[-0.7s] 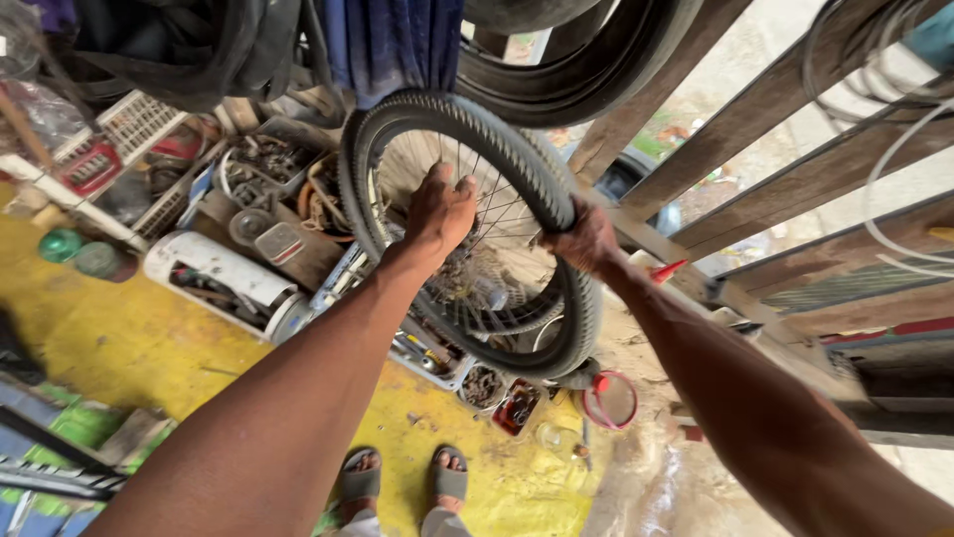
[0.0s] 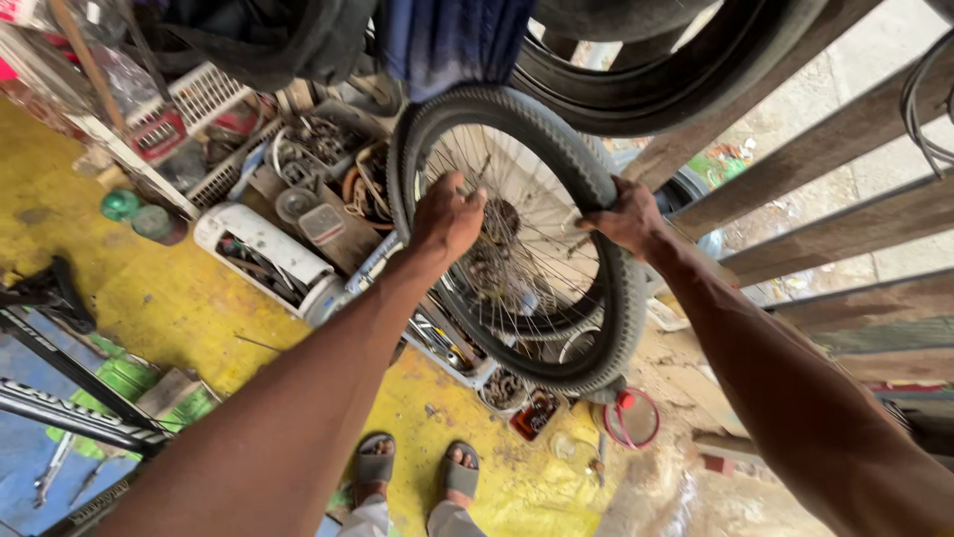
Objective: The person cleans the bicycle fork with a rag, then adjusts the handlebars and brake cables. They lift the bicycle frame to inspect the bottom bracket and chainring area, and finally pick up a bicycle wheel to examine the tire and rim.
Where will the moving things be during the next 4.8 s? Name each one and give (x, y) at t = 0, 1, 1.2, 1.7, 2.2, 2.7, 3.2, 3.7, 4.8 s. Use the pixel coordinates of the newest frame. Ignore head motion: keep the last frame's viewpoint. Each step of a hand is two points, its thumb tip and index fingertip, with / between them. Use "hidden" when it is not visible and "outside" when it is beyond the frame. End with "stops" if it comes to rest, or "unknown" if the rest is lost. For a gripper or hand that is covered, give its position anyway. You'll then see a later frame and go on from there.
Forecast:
bicycle wheel with black knobby tire and disc rotor: (514, 243) (516, 245) (516, 244) (510, 243) (503, 231) (515, 231) (511, 223) (490, 284) (337, 426)
left hand: (481, 187)/(457, 176) (465, 234)/(439, 216) (471, 235)/(447, 218) (504, 258)/(486, 242) (460, 233)/(452, 246) (471, 239)/(479, 252) (454, 247)/(463, 253) (426, 295)/(427, 311) (162, 337)/(220, 329)
right hand: (574, 222)/(583, 188) (584, 240)/(596, 208) (586, 240)/(596, 209) (576, 249)/(593, 219) (593, 243)/(608, 225) (606, 245)/(620, 229) (604, 240)/(615, 222) (566, 286)/(577, 255) (373, 363)/(359, 294)

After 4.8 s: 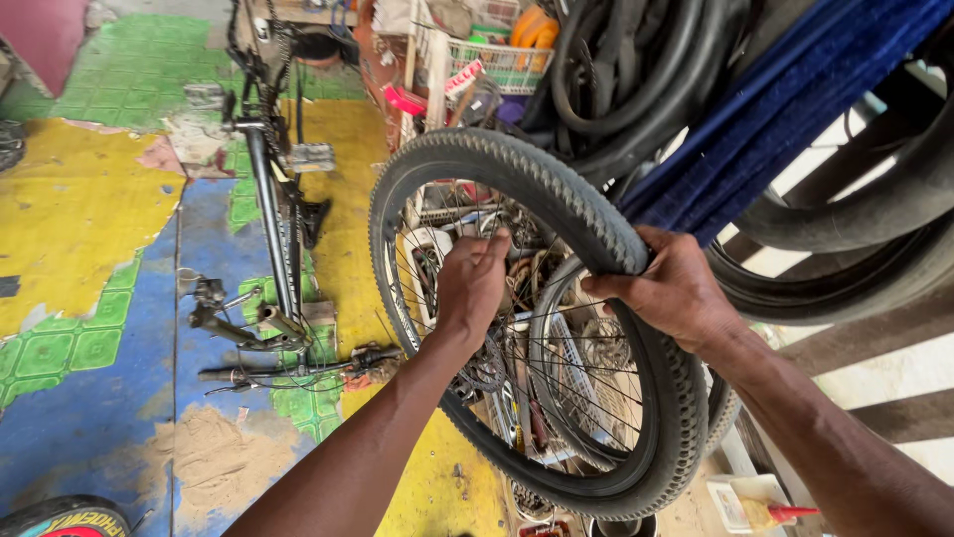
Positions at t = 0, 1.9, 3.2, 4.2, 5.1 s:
bicycle wheel with black knobby tire and disc rotor: (529, 325) (86, 181) (24, 194) (123, 249) (181, 292)
left hand: (504, 229)/(502, 251) outside (77, 28)/(93, 47) (163, 157)/(178, 162) (189, 187)/(193, 197)
right hand: (588, 292)/(597, 264) outside outside/(88, 158) (83, 270)/(175, 255) (103, 300)/(198, 253)

